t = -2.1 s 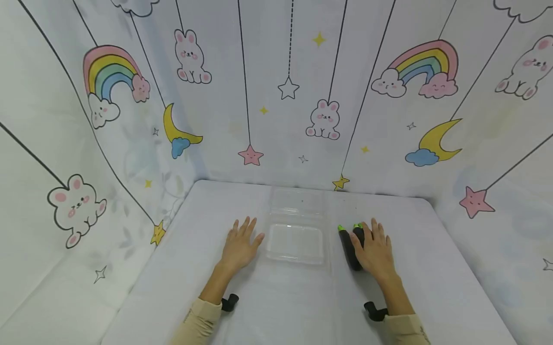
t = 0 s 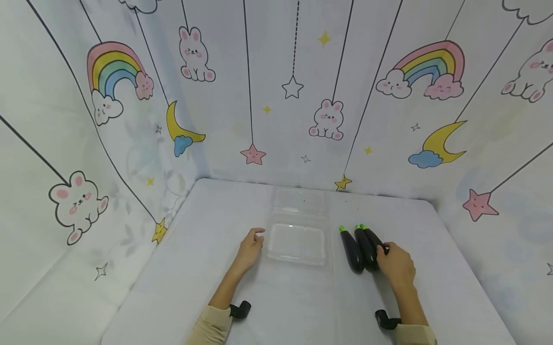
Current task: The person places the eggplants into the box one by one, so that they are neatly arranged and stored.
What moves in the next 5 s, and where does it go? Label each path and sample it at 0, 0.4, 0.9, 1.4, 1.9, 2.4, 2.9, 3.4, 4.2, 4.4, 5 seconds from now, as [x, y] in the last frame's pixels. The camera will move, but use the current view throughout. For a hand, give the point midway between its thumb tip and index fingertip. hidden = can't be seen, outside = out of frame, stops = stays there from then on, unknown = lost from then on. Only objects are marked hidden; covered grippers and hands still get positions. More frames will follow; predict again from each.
dark eggplant with green stem: [377, 241] [377, 242] [377, 237] [378, 225] [371, 220] [363, 218] [357, 217] [349, 216] [335, 213] [332, 213] [323, 213]
right hand: [386, 247] [385, 248] [386, 242] [389, 231] [382, 224] [373, 221] [366, 220] [359, 218] [345, 214] [342, 215] [331, 215]

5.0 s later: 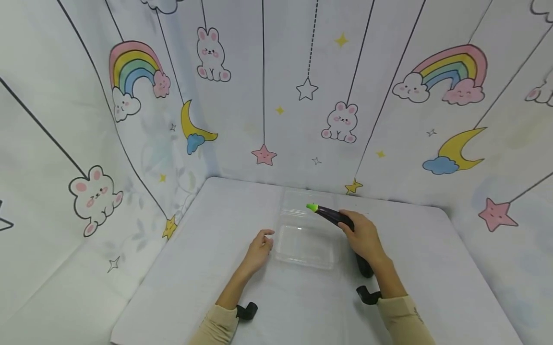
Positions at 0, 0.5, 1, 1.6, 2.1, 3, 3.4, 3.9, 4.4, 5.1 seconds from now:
dark eggplant with green stem: [334, 217] [325, 217] [316, 221] [311, 225] [309, 228] [306, 229] [307, 228] stops
right hand: [342, 219] [333, 219] [326, 223] [320, 227] [318, 230] [315, 231] [317, 228] [328, 221] [345, 224] [363, 231]

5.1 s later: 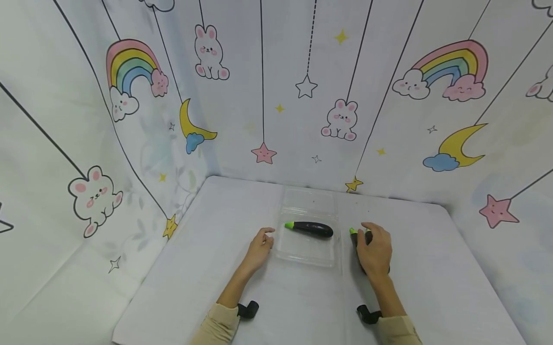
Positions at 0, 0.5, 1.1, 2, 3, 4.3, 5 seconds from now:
dark eggplant with green stem: [370, 238] [370, 238] [375, 245] [376, 244] [368, 225] [334, 219] [315, 224]
right hand: [364, 229] [374, 236] [379, 244] [381, 243] [375, 224] [340, 220] [321, 225]

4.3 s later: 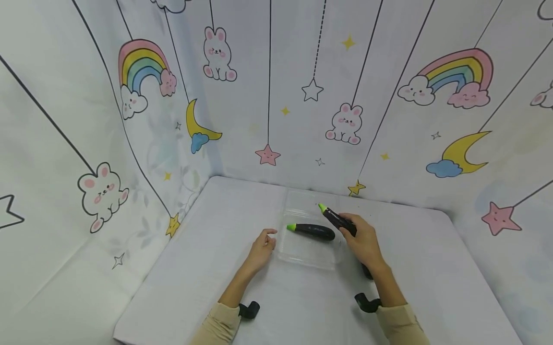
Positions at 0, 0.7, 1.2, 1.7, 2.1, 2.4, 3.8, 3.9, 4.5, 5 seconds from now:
dark eggplant with green stem: [339, 221] [320, 226] [312, 231] [308, 234] [308, 236] [307, 239] [312, 239] stops
right hand: [343, 223] [324, 228] [318, 233] [313, 236] [312, 238] [312, 241] [321, 233] [325, 231] [348, 231] [360, 241]

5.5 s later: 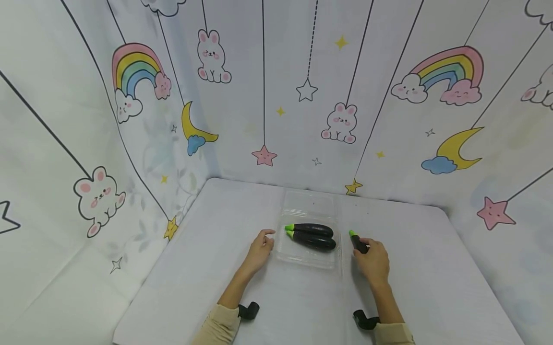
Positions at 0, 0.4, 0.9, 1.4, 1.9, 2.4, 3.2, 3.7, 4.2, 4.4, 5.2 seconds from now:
dark eggplant with green stem: [361, 245] [362, 247] [363, 246] [365, 242] [366, 234] [358, 228] [346, 225] [336, 227] [326, 231] [321, 234] [311, 243]
right hand: [362, 247] [363, 246] [367, 247] [371, 242] [371, 234] [362, 229] [351, 227] [340, 229] [329, 233] [325, 237] [314, 246]

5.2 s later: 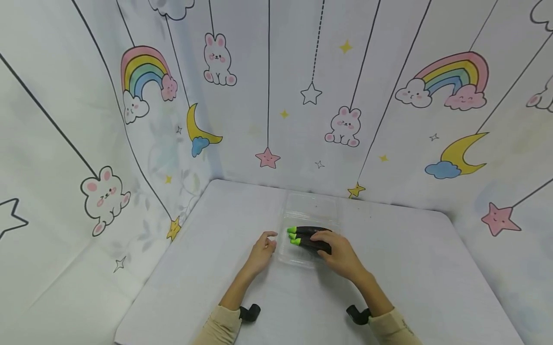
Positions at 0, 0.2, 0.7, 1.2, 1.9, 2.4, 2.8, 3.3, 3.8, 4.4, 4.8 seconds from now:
left hand: [278, 239] [278, 239] [278, 238] [278, 238] [277, 229] [280, 215] stops
right hand: [317, 248] [316, 249] [313, 252] [313, 254] [338, 225] [348, 220] [348, 221] [348, 221] [348, 220] [347, 225] [347, 225]

